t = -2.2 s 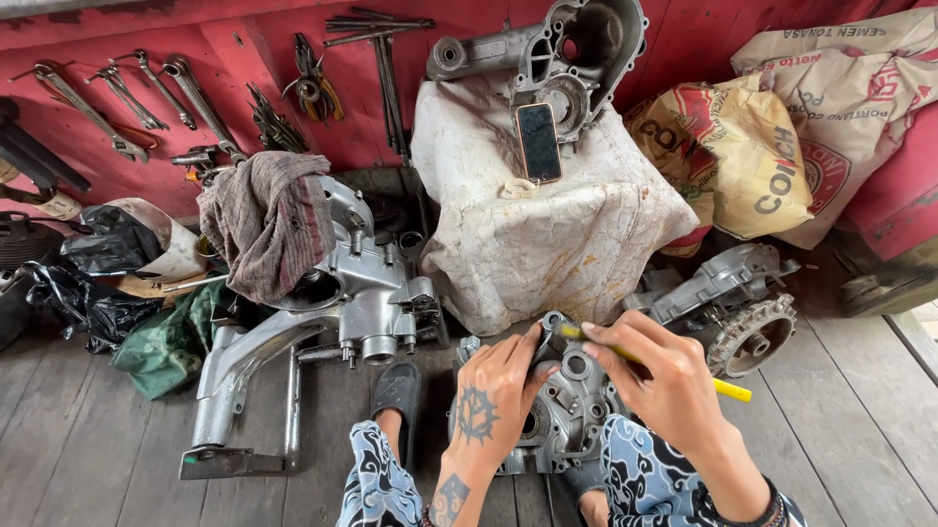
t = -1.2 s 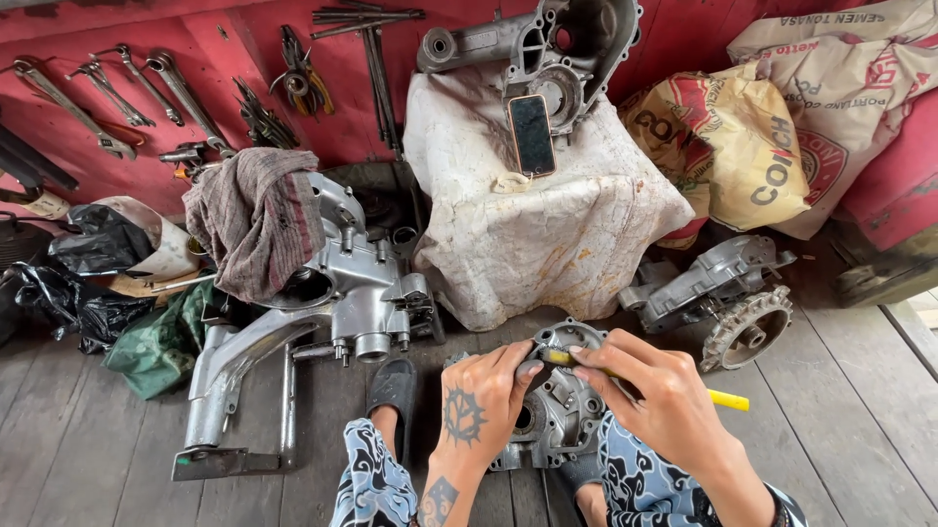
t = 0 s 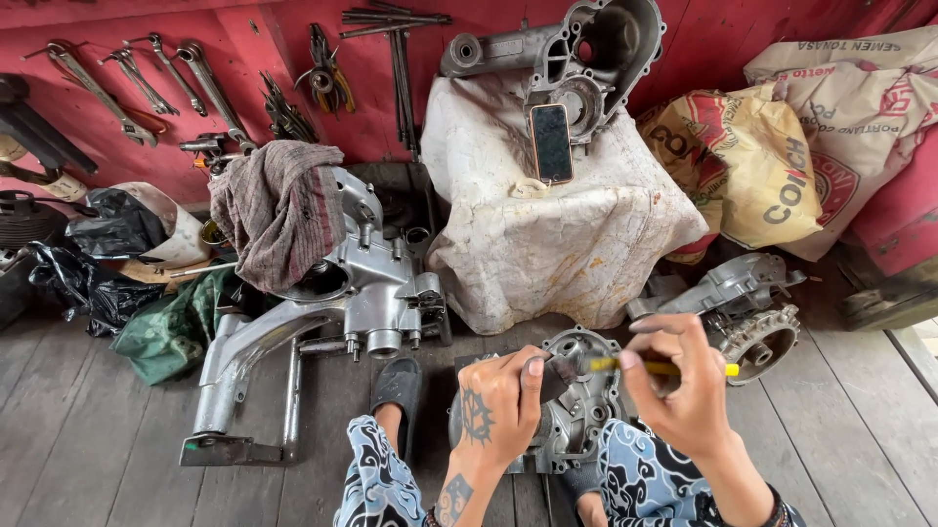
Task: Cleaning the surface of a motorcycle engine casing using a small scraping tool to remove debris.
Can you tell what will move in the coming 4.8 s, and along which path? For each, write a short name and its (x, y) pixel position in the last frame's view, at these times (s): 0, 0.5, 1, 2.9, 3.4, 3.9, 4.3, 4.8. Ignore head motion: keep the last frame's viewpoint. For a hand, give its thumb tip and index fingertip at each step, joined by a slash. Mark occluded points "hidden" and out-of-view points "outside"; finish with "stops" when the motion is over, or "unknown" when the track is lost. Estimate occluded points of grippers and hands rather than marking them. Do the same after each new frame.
yellow-handled wire brush: (657, 367) (637, 374) (635, 375) (595, 387) (599, 394) (594, 391) (594, 372) (617, 366)
curved silver metal casing piece: (551, 378) (543, 355) (543, 350) (498, 348) (503, 352) (495, 352) (496, 347) (517, 352)
left hand: (536, 355)/(543, 364) (529, 351)/(534, 345) (559, 359)/(540, 328) (535, 348)/(504, 337) (535, 348)/(510, 348) (528, 349)/(501, 344) (534, 352)/(495, 323) (493, 351)/(512, 336)
right hand: (629, 353)/(643, 324) (592, 361)/(603, 337) (591, 367)/(599, 344) unknown

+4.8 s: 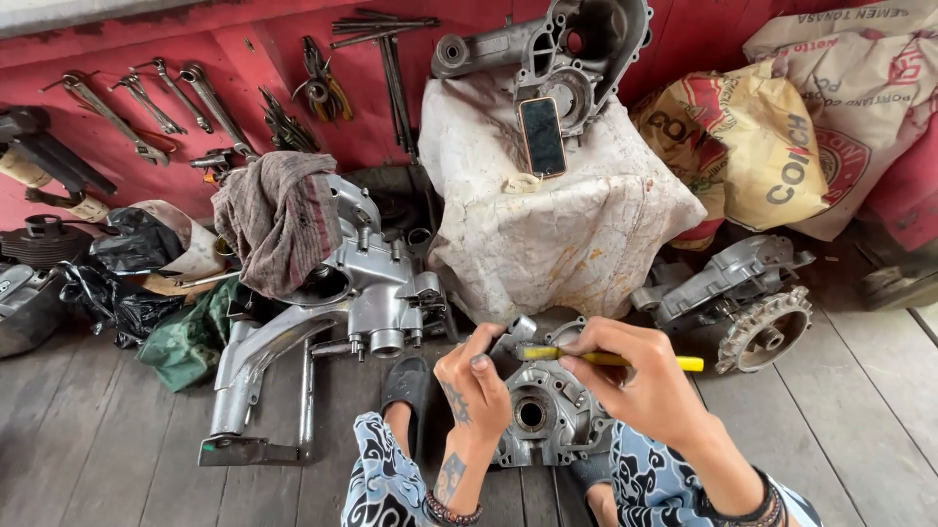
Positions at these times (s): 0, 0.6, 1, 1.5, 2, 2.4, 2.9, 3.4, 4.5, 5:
yellow-handled wire brush: (610, 359) (609, 330) (640, 315) (624, 320) (621, 325) (625, 320) (632, 313) (615, 338) (625, 313) (630, 323)
curved silver metal casing piece: (509, 348) (518, 361) (527, 368) (528, 367) (524, 364) (524, 361) (520, 363) (526, 361) (532, 363) (524, 400)
left hand: (483, 349)/(506, 333) (502, 361)/(509, 350) (508, 347)/(518, 351) (507, 347)/(518, 353) (496, 347)/(512, 352) (490, 348)/(514, 350) (486, 344)/(516, 351) (495, 345)/(518, 351) (564, 380)/(528, 305) (510, 327)/(541, 337)
right hand: (569, 368)/(577, 366) (555, 366)/(567, 357) (569, 338)/(595, 335) (554, 349)/(577, 337) (551, 357)/(584, 346) (554, 342)/(584, 335) (564, 327)/(593, 323) (543, 363)/(572, 355) (592, 326)/(600, 325) (556, 358)/(583, 344)

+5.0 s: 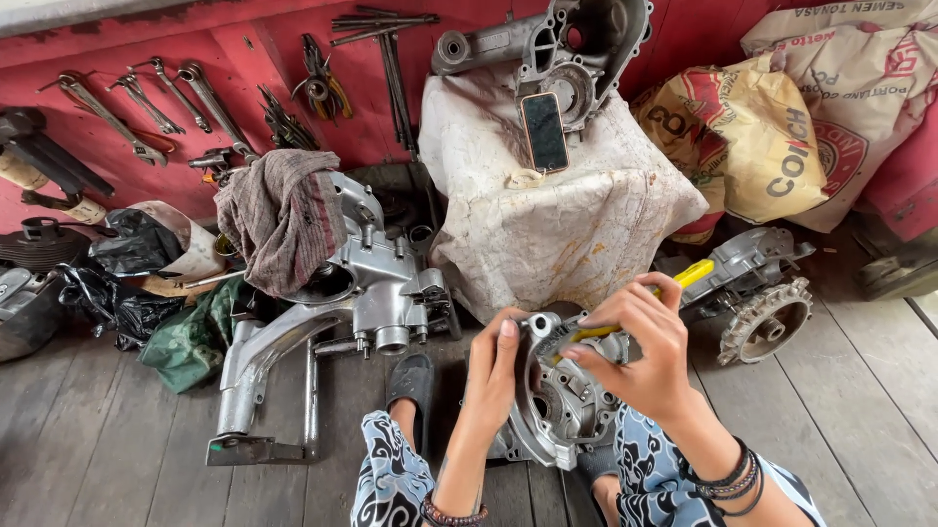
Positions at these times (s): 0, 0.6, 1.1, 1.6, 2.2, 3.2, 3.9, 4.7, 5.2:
yellow-handled wire brush: (630, 315) (638, 315) (639, 316) (573, 358) (571, 358) (634, 322) (630, 360) (588, 343) (589, 347)
left hand: (511, 320)/(541, 330) (514, 323)/(542, 339) (515, 319)/(541, 332) (497, 321)/(519, 334) (494, 320)/(534, 317) (509, 325)/(536, 321) (505, 332)/(529, 332) (508, 332)/(534, 340) (510, 329)/(535, 339)
right hand: (558, 350)/(584, 336) (557, 351)/(582, 340) (554, 355)/(578, 340) (518, 416)/(542, 392) (536, 432)/(544, 408) (561, 347)/(590, 336) (562, 356)/(586, 356) (555, 385)/(557, 381) (548, 395)/(559, 379)

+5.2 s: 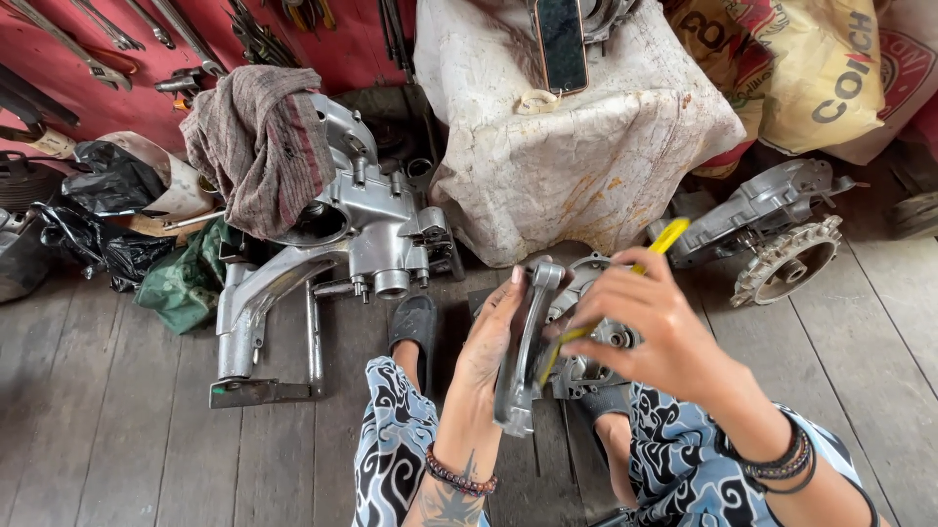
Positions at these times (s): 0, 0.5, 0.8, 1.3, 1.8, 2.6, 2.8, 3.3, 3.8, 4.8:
yellow-handled wire brush: (610, 296) (612, 297) (595, 319) (616, 301) (596, 329) (632, 297) (626, 324) (627, 321) (589, 349) (592, 371)
curved silver metal casing piece: (525, 348) (516, 343) (525, 339) (514, 335) (517, 345) (514, 339) (511, 340) (507, 341) (514, 332) (519, 332)
left hand: (516, 271)/(544, 282) (511, 273)/(535, 268) (525, 271)/(554, 275) (507, 268)/(538, 267) (513, 273)/(540, 272) (509, 271)/(532, 263) (502, 267)/(529, 262) (501, 264)/(530, 261) (488, 267)/(504, 263) (498, 262)/(516, 269)
right hand: (559, 347)/(572, 331) (563, 338)/(572, 329) (549, 367)/(564, 350) (563, 338)/(576, 330) (556, 367)/(573, 354) (583, 309)/(598, 305) (579, 330)/(593, 326) (574, 319)/(591, 319) (554, 306)/(568, 328) (553, 316)/(567, 337)

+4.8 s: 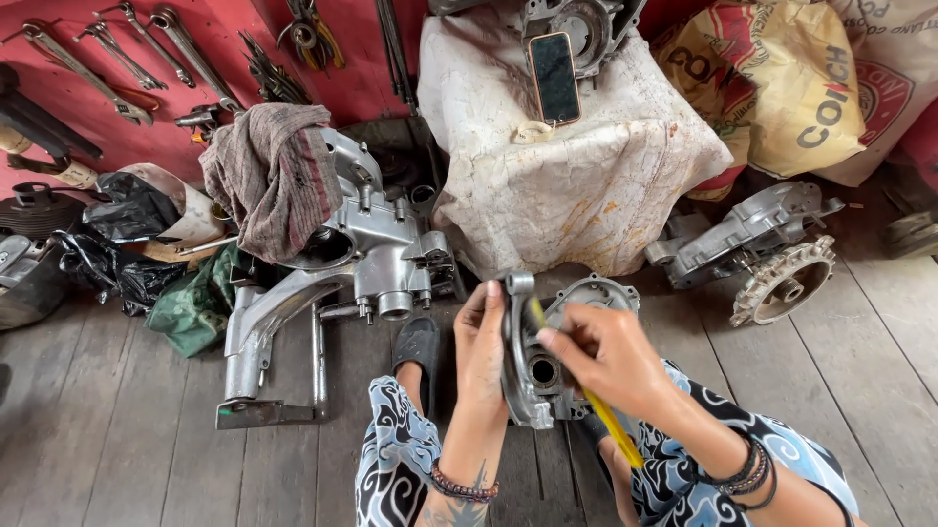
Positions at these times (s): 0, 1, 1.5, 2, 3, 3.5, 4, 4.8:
yellow-handled wire brush: (586, 388) (631, 298) (619, 331) (598, 372) (570, 358) (605, 333) (667, 285) (668, 294)
curved silver metal casing piece: (516, 353) (520, 354) (514, 357) (511, 364) (523, 358) (532, 367) (554, 383) (542, 387)
left hand: (494, 286)/(512, 293) (508, 287)/(530, 295) (498, 287)/(520, 295) (496, 292)/(515, 289) (508, 296)/(543, 295) (534, 302)/(551, 296) (573, 326)/(589, 328) (553, 331)/(576, 318)
right hand: (548, 336)/(561, 356) (583, 305)/(600, 301) (563, 330)/(578, 335) (559, 396)/(574, 393) (541, 404)/(551, 383) (569, 362)/(579, 339) (604, 311)/(633, 290) (593, 348)/(625, 321)

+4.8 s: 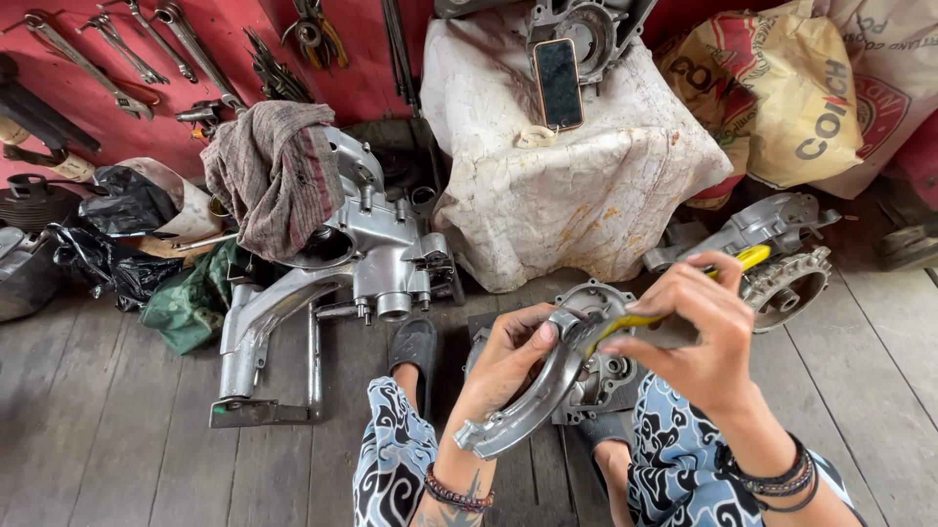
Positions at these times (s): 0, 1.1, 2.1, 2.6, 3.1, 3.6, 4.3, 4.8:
right hand: (598, 352)/(630, 325) (598, 352)/(633, 329) (592, 358)/(623, 336) (584, 366)/(617, 342) (580, 373)/(619, 351) (589, 359)/(624, 335) (605, 344)/(645, 323) (601, 346)/(641, 327)

